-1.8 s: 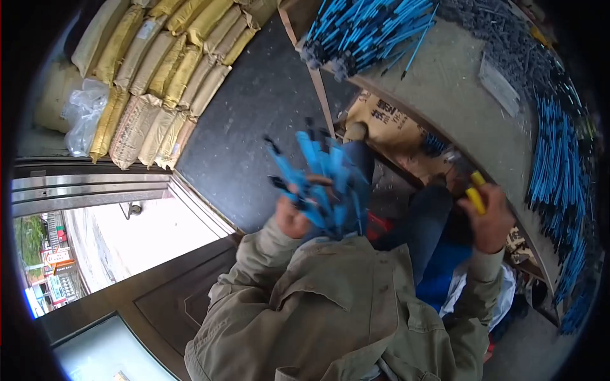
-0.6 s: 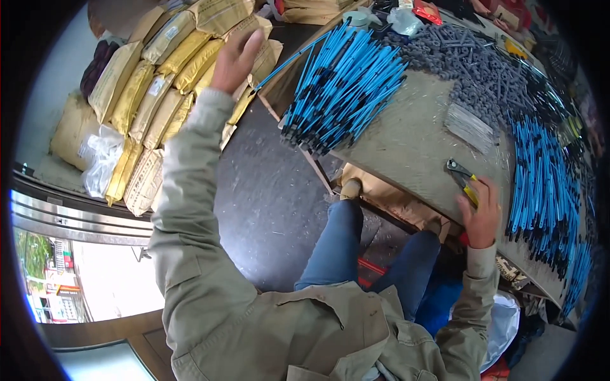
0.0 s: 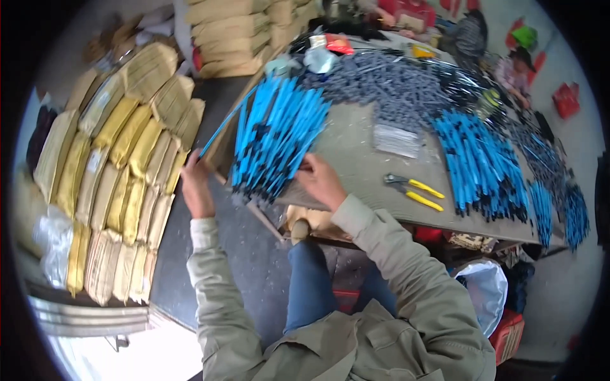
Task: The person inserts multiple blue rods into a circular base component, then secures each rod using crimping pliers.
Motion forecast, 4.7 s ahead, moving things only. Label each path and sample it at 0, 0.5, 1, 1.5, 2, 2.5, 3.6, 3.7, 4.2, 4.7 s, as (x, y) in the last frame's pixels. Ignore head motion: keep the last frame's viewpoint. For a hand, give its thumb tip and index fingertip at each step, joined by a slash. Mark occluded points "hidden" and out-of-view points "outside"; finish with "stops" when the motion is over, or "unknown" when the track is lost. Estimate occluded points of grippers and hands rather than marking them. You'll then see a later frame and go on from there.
bunch of blue rods with black tips: hidden hidden hidden hidden hidden (465, 153) (449, 162) (453, 155) (456, 143) (460, 106)
left hand: (182, 168)/(196, 154) (206, 183)/(201, 164) (180, 213)/(170, 192) (341, 267)/(346, 266) (373, 275)/(376, 275) (385, 287)/(386, 287) (423, 147)/(427, 151) (441, 142)/(444, 143) (450, 118)/(451, 124) (444, 86)/(443, 90)
right hand: (296, 174)/(299, 159) (282, 174)/(287, 161) (474, 139)/(476, 139) (484, 136)/(488, 137) (478, 156)/(484, 149) (471, 152)/(469, 147) (486, 192)/(490, 193) (475, 193)/(479, 194) (479, 179)/(484, 176) (478, 143)/(480, 145)

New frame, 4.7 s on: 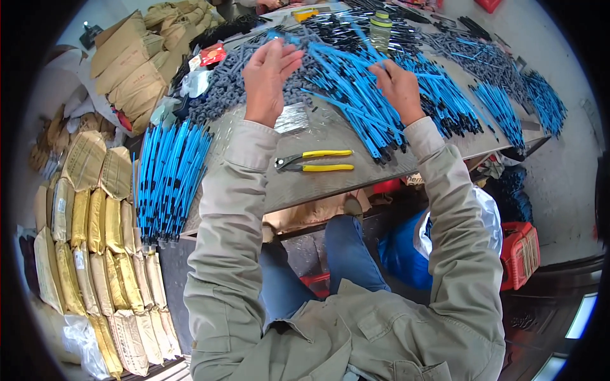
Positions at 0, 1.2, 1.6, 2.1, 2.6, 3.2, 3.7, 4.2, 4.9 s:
bunch of blue rods with black tips: (319, 50) (234, 211) (263, 199) (265, 225) (278, 256) (286, 252) (319, 243) (294, 217) (282, 245)
left hand: (278, 44)/(287, 46) (209, 195)/(218, 168) (261, 195)/(253, 175) (238, 209)/(241, 192) (247, 228)/(259, 223) (279, 233)/(296, 236) (317, 230)/(335, 231) (275, 202)/(292, 186) (267, 227)/(276, 223)
right hand: (367, 74)/(375, 74) (306, 247)/(301, 244) (289, 232)/(290, 220) (328, 197)/(325, 193) (387, 98)/(394, 101) (385, 68)/(391, 67) (444, 60)/(443, 56) (328, 212)/(324, 202) (359, 83)/(369, 80)

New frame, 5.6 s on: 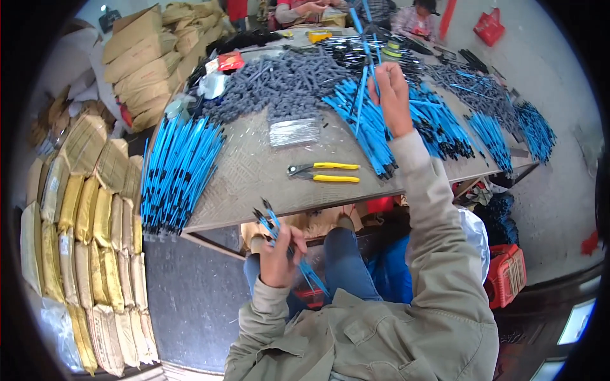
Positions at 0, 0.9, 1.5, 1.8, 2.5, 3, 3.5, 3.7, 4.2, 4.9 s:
bunch of blue rods with black tips: (289, 250) (279, 245) (277, 249) (294, 250) (316, 258) (291, 216) (289, 229) (278, 241) (293, 253) (271, 240)
left hand: (282, 228)/(297, 235) (277, 219)/(275, 215) (249, 224)/(255, 216) (265, 225)/(280, 217) (291, 232)/(305, 243) (281, 193)/(291, 188) (270, 206)/(274, 202) (243, 217)/(245, 212) (271, 238)/(290, 246) (268, 221)/(281, 212)
right hand: (377, 74)/(375, 78) (306, 252)/(307, 242) (351, 195)/(354, 183) (410, 141)/(413, 147) (407, 204)/(398, 202) (360, 247)/(356, 249) (345, 265)/(343, 267) (360, 230)/(356, 228) (350, 119)/(357, 115) (331, 188)/(330, 178)

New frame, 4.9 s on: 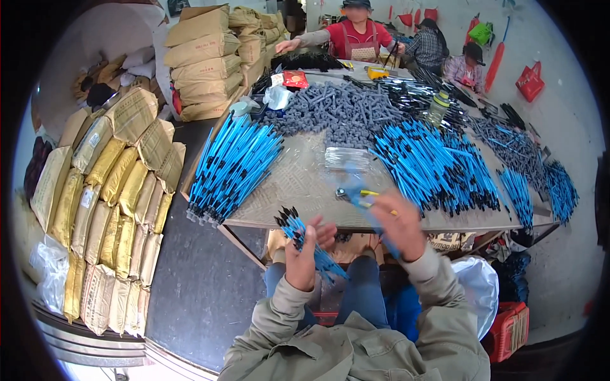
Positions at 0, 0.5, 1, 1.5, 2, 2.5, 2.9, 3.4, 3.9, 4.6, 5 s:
bunch of blue rods with black tips: (310, 246) (312, 240) (315, 243) (331, 259) (351, 262) (343, 261) (344, 261) (346, 259) (327, 253) (324, 239) (314, 254)
left hand: (312, 228)/(324, 223) (313, 230)/(311, 221) (299, 227)/(300, 217) (332, 248)/(337, 242) (359, 252)/(365, 250) (353, 251)/(357, 250) (353, 250)/(357, 249) (352, 248)/(355, 248) (327, 232)/(333, 233) (322, 224)/(323, 223) (303, 241)/(310, 233)
right hand: (374, 209)/(375, 200) (331, 249)/(334, 232) (351, 212)/(348, 207) (425, 127)/(431, 127) (467, 133)/(469, 130) (423, 121)/(421, 119) (419, 123)/(418, 117) (450, 95)/(450, 85) (471, 149)/(466, 134) (359, 258)/(358, 241) (400, 165)/(407, 165)

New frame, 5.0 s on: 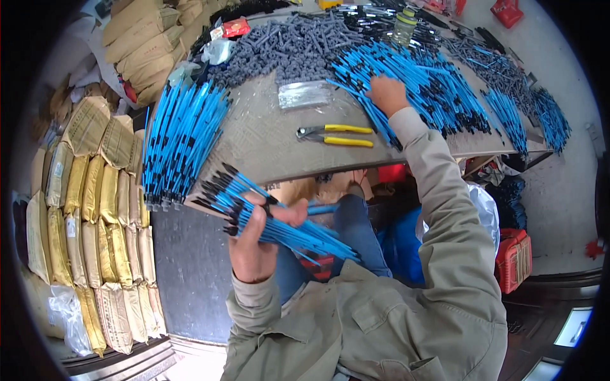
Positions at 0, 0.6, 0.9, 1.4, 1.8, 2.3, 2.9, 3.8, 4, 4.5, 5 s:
bunch of blue rods with black tips: (272, 219) (307, 216) (276, 194) (268, 195) (289, 204) (317, 206) (319, 209) (299, 216) (305, 201) (279, 193) (286, 219)
left hand: (254, 208)/(263, 195) (312, 208)/(317, 194) (279, 178)/(284, 167) (270, 183)/(269, 174) (313, 209)/(311, 198) (337, 222)/(336, 209) (339, 221)/(337, 206) (344, 232)/(346, 215) (344, 220)/(346, 203) (322, 205)/(322, 184) (298, 240)/(314, 212)
right hand: (369, 90)/(377, 89) (420, 46)/(417, 47) (397, 148)/(389, 147) (328, 200)/(322, 188) (334, 201)/(331, 182) (319, 212)/(322, 199) (329, 202)/(337, 199) (344, 209)/(298, 188) (357, 202)/(302, 223) (331, 266)/(299, 258) (315, 137)/(291, 134)

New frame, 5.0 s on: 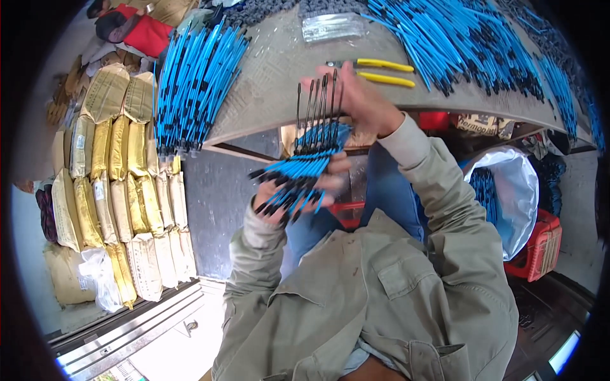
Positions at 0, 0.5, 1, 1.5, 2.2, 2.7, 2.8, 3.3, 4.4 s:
yellow-handled pliers: (372, 70) (386, 66) (392, 70) stops
bunch of blue rods with black tips: (305, 167) (309, 111) (307, 108) (305, 105) (308, 101) (307, 102) stops
thin silver wire: hidden hidden (331, 26) (333, 81) (313, 83) (310, 88) stops
left hand: (316, 192)/(336, 160) (328, 133)/(333, 116) (312, 106)/(332, 100) (308, 100)/(327, 95) (316, 110)/(319, 95) (315, 109)/(321, 102) (311, 110)/(318, 104) (308, 108)/(317, 98) (297, 106)/(308, 100)
right hand: (341, 73)/(315, 71) (384, 64)/(377, 46) (334, 24)/(335, 23) (346, 75)/(338, 68) (347, 89)/(330, 78) (339, 92)/(327, 80) (336, 91)/(326, 78) (341, 92)/(326, 79) (335, 90)/(324, 78)

